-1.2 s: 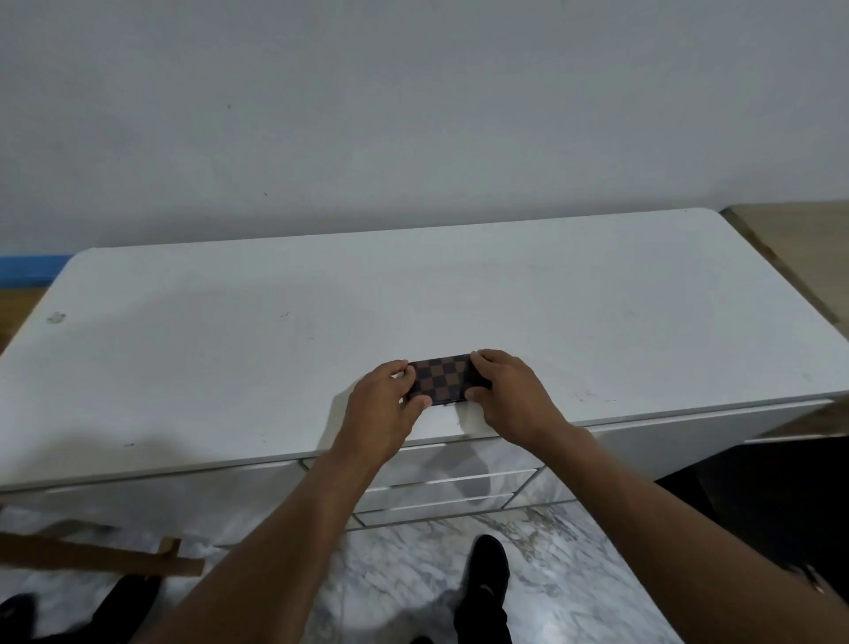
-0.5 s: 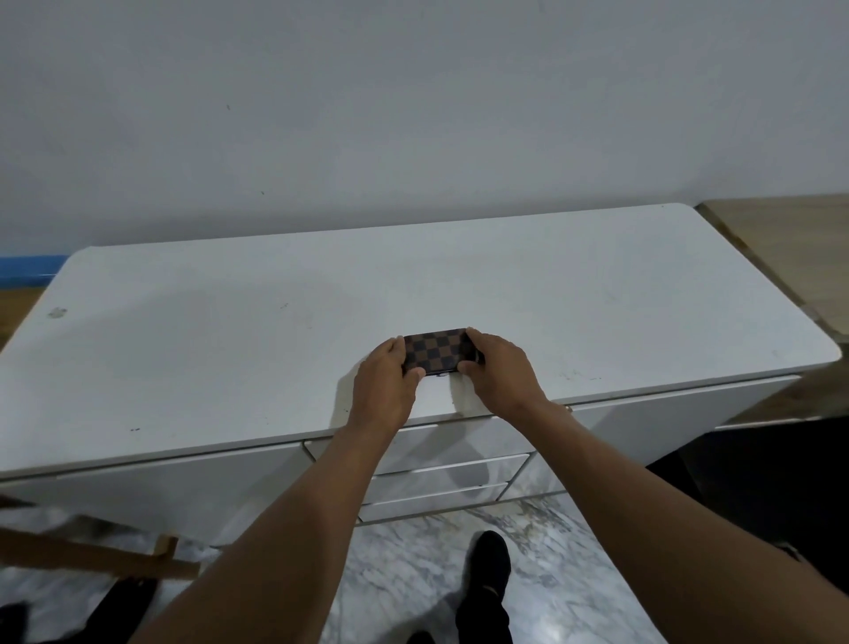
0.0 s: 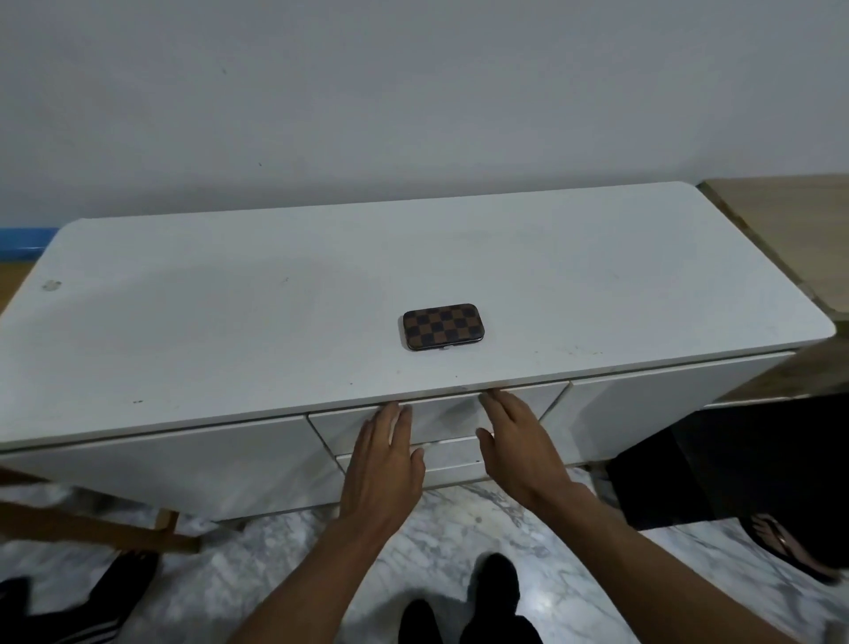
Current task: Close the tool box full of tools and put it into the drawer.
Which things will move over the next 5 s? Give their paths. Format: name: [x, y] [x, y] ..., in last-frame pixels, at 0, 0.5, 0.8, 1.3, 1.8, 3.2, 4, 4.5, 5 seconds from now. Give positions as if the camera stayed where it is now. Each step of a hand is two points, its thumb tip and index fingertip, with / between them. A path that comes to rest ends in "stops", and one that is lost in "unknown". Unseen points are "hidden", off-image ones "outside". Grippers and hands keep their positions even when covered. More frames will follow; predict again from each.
brown checkered tool case: [443, 327] [443, 327] [443, 327] [443, 327] [443, 327] [447, 347] [460, 460] [437, 443] [438, 442]
white drawer: [442, 418] [446, 434] [463, 499] [476, 588] [454, 573] stops
left hand: [417, 462]/[406, 418] [428, 453]/[399, 427] [449, 549]/[402, 474] outside/[412, 563] [429, 566]/[399, 504] [399, 373]/[381, 339] [406, 397]/[382, 357] [409, 399]/[380, 356] [411, 402]/[381, 357]
right hand: [482, 432]/[483, 395] [469, 430]/[476, 408] [495, 504]/[501, 457] [508, 615]/[518, 542] [498, 534]/[514, 531] [436, 369]/[446, 323] [453, 483]/[459, 432] [436, 464]/[437, 425] [437, 467]/[436, 421]

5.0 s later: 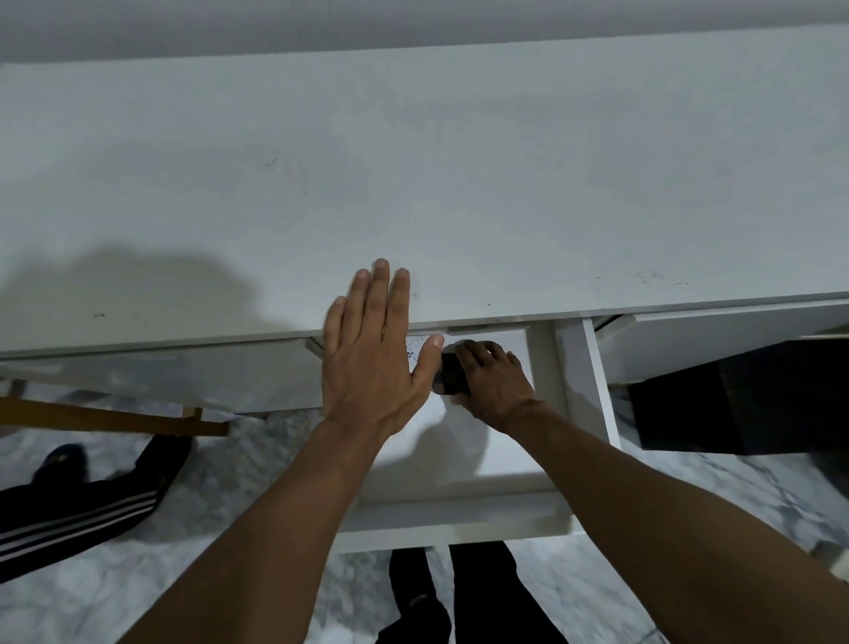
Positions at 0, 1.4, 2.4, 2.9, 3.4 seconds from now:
brown checkered tool case: [459, 372] [483, 476] [483, 476] hidden hidden
white drawer: [451, 524] [487, 550] [467, 403] [457, 358] [458, 361]
left hand: [431, 335]/[395, 274] [434, 631]/[394, 556] [428, 452]/[387, 385] [426, 388]/[385, 332] [417, 408]/[377, 348]
right hand: [456, 397]/[459, 346] [534, 609]/[562, 530] [500, 435]/[538, 373] [489, 380]/[527, 317] [502, 387]/[524, 329]

